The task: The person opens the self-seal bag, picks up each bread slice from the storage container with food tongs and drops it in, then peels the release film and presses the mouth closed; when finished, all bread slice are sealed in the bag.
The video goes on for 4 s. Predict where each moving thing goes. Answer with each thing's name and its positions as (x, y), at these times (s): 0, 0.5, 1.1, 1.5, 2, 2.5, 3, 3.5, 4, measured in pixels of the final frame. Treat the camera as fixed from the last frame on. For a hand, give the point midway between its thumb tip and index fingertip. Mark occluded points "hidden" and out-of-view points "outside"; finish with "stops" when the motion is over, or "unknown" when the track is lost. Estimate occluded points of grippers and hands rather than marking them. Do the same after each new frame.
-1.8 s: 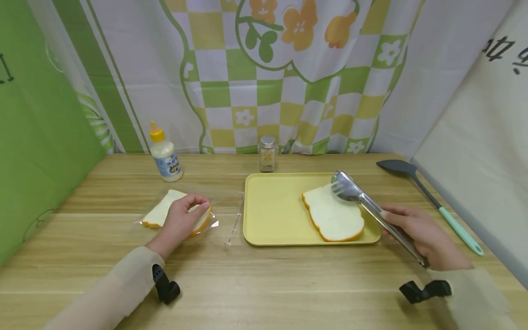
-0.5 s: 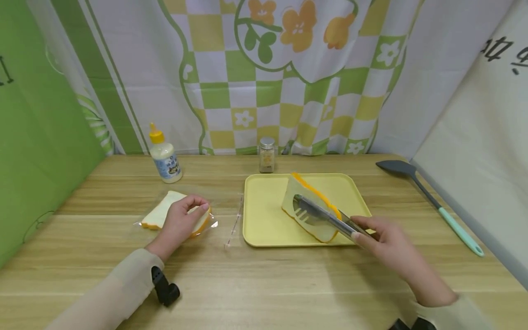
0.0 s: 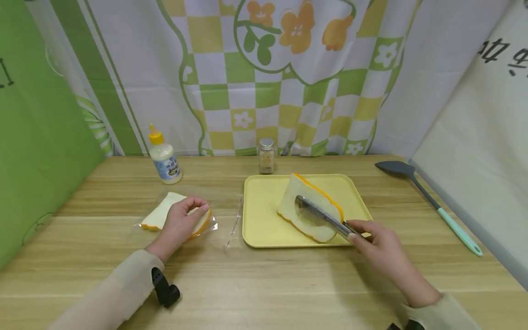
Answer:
metal food tongs: (337, 224) (316, 213) (326, 222) (323, 231) (295, 247) (291, 242) (292, 232) (288, 232) (280, 230)
bread slice with orange crust: (309, 209) (289, 205) (288, 208) (275, 210) (242, 232) (240, 228) (241, 220) (236, 220) (227, 219)
right hand: (349, 227) (333, 216) (342, 223) (329, 229) (300, 241) (296, 238) (295, 225) (293, 226) (284, 225)

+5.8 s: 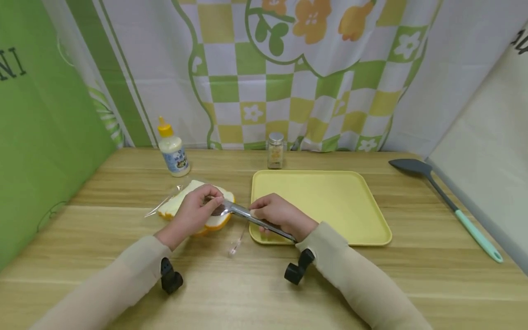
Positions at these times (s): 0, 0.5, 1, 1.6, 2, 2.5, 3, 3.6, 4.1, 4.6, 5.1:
metal food tongs: (249, 218) (235, 218) (241, 219) (256, 217) (279, 224) (308, 227) (348, 219) (395, 214) (411, 214) (408, 215) (406, 215)
bread slice with orange crust: (205, 207) (187, 208) (193, 208) (204, 207) stops
bread slice with orange crust: (182, 205) (184, 216) (190, 216) (201, 218) (203, 217) stops
clear self-seal plastic bag: (198, 211) (192, 211) (197, 212) (206, 211) stops
right hand: (253, 212) (238, 211) (243, 211) (260, 213) (285, 218) (312, 221) (353, 214) (400, 210) (416, 210) (412, 209) (409, 209)

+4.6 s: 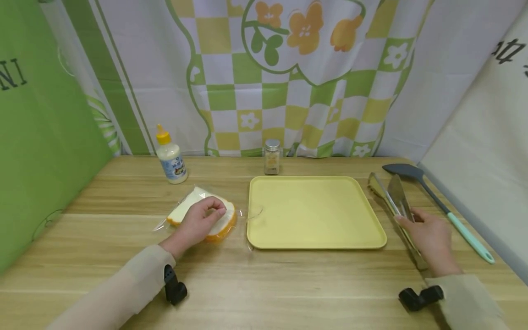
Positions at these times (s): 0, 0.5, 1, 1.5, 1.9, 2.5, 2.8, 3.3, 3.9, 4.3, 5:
bread slice with orange crust: (204, 213) (204, 212) (207, 214) (203, 207) (202, 209) (202, 210) (202, 211) (202, 210) (202, 210) (200, 210) (193, 210)
thin clear release film strip: (251, 224) (251, 224) (251, 222) (249, 230) (249, 231) (253, 230) (253, 229) (253, 226) (252, 224) (255, 214) (264, 223)
left hand: (229, 210) (231, 203) (254, 175) (263, 198) (262, 202) (260, 203) (257, 204) (257, 202) (257, 202) (250, 194) (238, 183)
right hand: (406, 212) (402, 211) (392, 196) (331, 192) (283, 195) (266, 203) (265, 205) (264, 203) (263, 205) (272, 208) (294, 222)

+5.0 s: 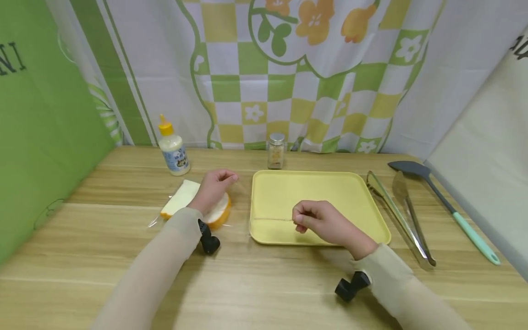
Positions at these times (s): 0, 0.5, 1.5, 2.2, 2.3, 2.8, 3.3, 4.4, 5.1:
thin clear release film strip: (267, 219) (275, 226) (310, 250) (318, 252) (317, 254) (319, 247) (333, 250) (321, 248) (324, 245)
right hand: (298, 219) (316, 225) (347, 253) (358, 253) (356, 254) (357, 244) (370, 240) (354, 238) (355, 234)

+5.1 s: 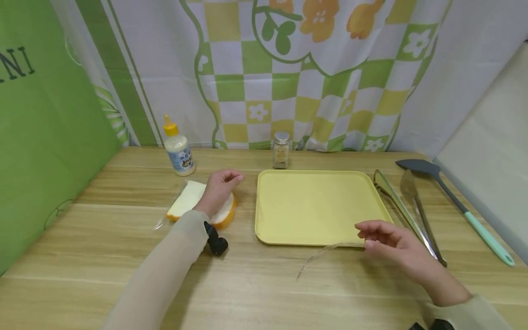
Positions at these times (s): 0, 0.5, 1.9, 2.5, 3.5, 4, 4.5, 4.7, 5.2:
bread slice with orange crust: (201, 203) (201, 203) (199, 203) (206, 193) (247, 187) (272, 192) (281, 197) (285, 199) (280, 208)
bread slice with orange crust: hidden hidden hidden (219, 191) (240, 172) (272, 179) (282, 185) (286, 187) (281, 195)
clear self-seal plastic bag: (204, 205) (204, 206) (202, 205) (208, 187) (247, 177) (272, 182) (279, 187) (282, 189) (279, 195)
thin clear release film strip: (330, 247) (329, 246) (345, 277) stops
left hand: (247, 177) (247, 177) (245, 174) (231, 142) (241, 114) (248, 133) unknown
right hand: (362, 235) (357, 242) (366, 205) (344, 190) (306, 153) (315, 154) unknown

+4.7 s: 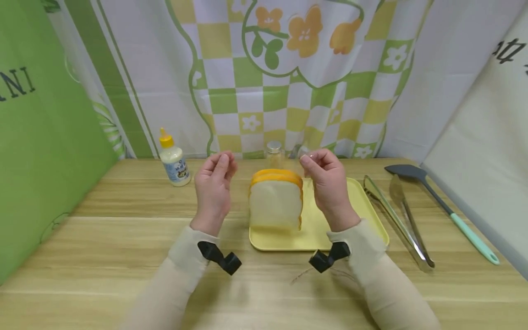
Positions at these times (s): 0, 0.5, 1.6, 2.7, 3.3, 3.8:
bread slice with orange crust: (276, 204) (270, 211) (272, 224) (268, 225) (254, 222) (220, 234)
bread slice with orange crust: (276, 192) (271, 199) (273, 212) (263, 214) (251, 211) (221, 222)
clear self-seal plastic bag: (272, 193) (270, 199) (270, 212) (264, 213) (253, 211) (218, 223)
left hand: (234, 155) (229, 162) (217, 173) (258, 179) (223, 178) (179, 178)
right hand: (308, 161) (321, 162) (334, 179) (272, 195) (306, 189) (269, 186)

